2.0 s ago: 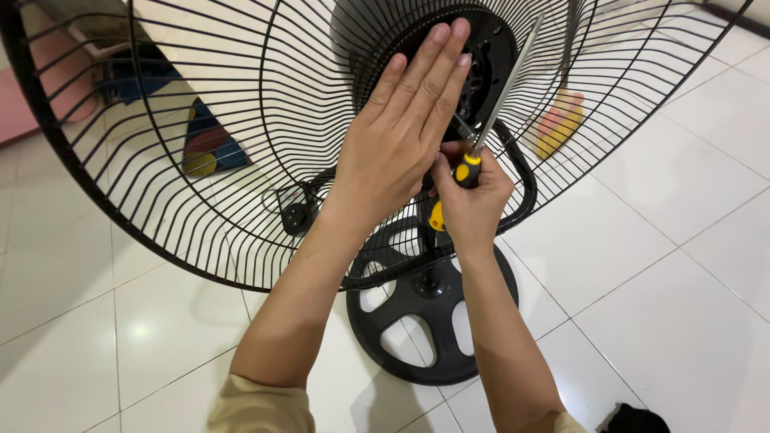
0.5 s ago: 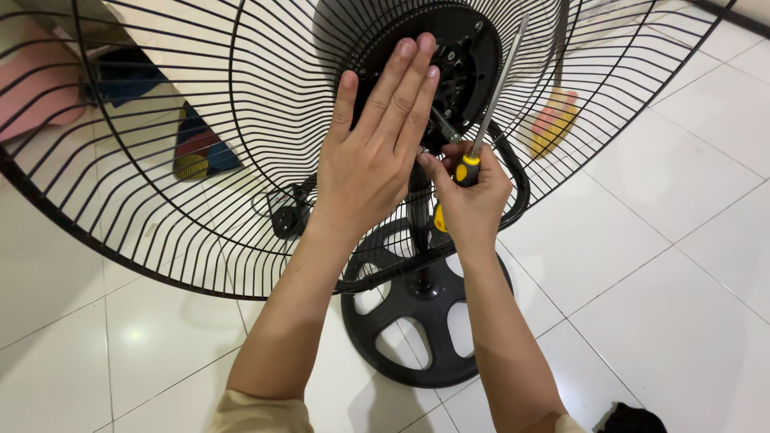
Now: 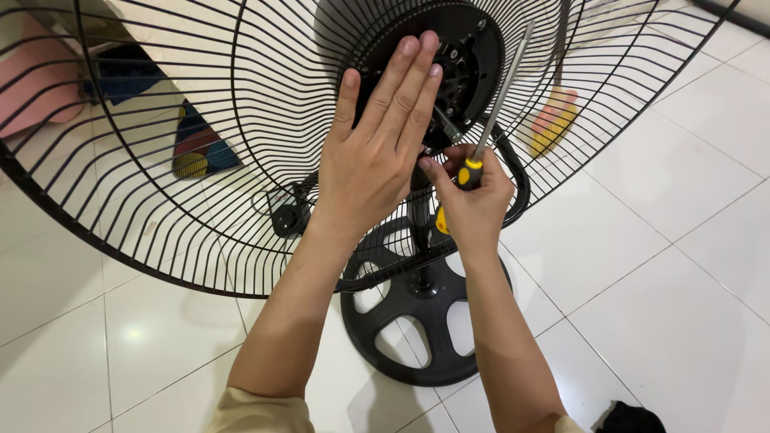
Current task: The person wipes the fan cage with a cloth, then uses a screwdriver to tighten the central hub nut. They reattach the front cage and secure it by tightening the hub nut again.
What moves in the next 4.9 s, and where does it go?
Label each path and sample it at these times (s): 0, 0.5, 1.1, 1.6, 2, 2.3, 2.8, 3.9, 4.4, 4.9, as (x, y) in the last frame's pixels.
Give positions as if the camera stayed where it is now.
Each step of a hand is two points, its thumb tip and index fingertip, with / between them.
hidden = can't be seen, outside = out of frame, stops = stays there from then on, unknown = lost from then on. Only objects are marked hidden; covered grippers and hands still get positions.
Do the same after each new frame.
black and yellow screwdriver: (476, 158) (482, 257) (506, 259) (503, 256) (501, 254) (501, 255) (499, 254) (499, 256) (494, 254) (502, 244)
left hand: (404, 132)/(423, 66) (402, 124)/(422, 70) (399, 121)/(425, 67) (396, 121)/(426, 67) (396, 122)/(425, 68) (396, 122)/(426, 69) (403, 121)/(421, 89) (407, 122)/(422, 112) stops
right hand: (426, 162)/(448, 158) (484, 279)/(470, 232) (517, 302)/(533, 278) (515, 298)/(532, 278) (514, 294)/(530, 276) (513, 295)/(530, 276) (512, 297)/(520, 275) (518, 319)/(542, 294) (510, 328)/(544, 301) (544, 308)/(575, 278)

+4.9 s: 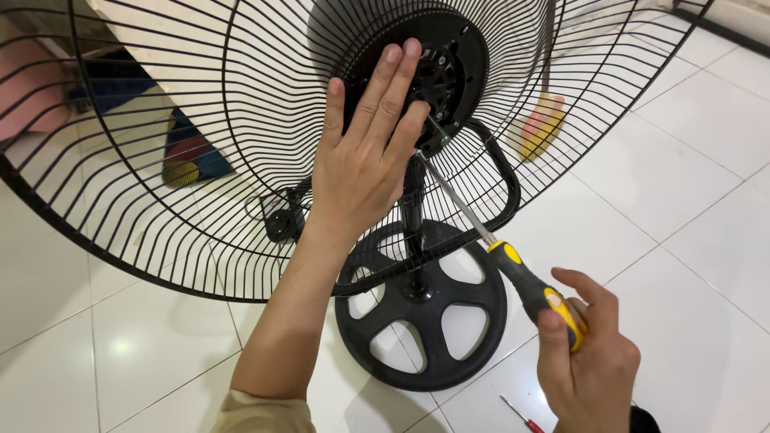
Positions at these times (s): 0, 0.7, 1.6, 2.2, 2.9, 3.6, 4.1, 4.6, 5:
black and yellow screwdriver: (496, 245) (492, 244) (493, 242) (480, 246) (481, 248) (486, 243) (478, 242) (477, 240) (469, 239)
left hand: (395, 127)/(412, 113) (392, 125)/(408, 115) (404, 133)/(410, 136) (408, 134)/(419, 123) (411, 138)/(418, 127) (403, 138)/(420, 121) (399, 134)/(417, 118) (402, 129)/(414, 116) (413, 107)/(398, 108)
right hand: (538, 308)/(568, 278) (532, 289)/(555, 268) (507, 302)/(534, 273) (503, 299)/(521, 277) (487, 309)/(507, 281) (503, 288)/(521, 265) (512, 310)/(501, 253) (498, 313)/(499, 247) (487, 307)/(493, 244)

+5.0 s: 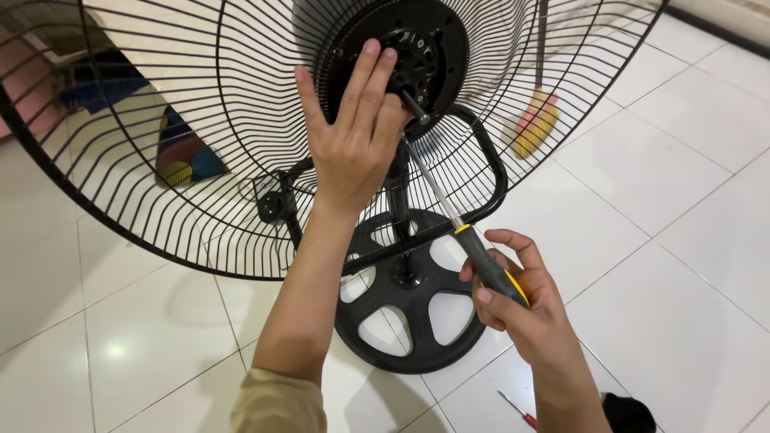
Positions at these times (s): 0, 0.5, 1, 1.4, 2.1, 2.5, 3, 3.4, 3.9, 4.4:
black and yellow screwdriver: (462, 230) (458, 231) (456, 230) (454, 232) (452, 231) (452, 236) (464, 226) (463, 223) (451, 229) (509, 223)
black wire fan cage: (316, 113) (308, 115) (308, 115) (310, 116) (327, 106) (341, 114) (341, 118) stops
left hand: (405, 100)/(390, 102) (379, 109)/(372, 47) (381, 108)/(376, 41) (388, 110)/(364, 58) (408, 118)/(370, 53) (396, 119)/(376, 54) (395, 118)/(377, 49) stops
right hand: (480, 296)/(486, 235) (476, 296)/(481, 235) (475, 294)/(478, 236) (469, 296)/(472, 240) (462, 308)/(466, 239) (466, 288)/(469, 245) (478, 281)/(491, 248) (488, 251)/(481, 220) (466, 252)/(454, 227) (473, 219)/(479, 209)

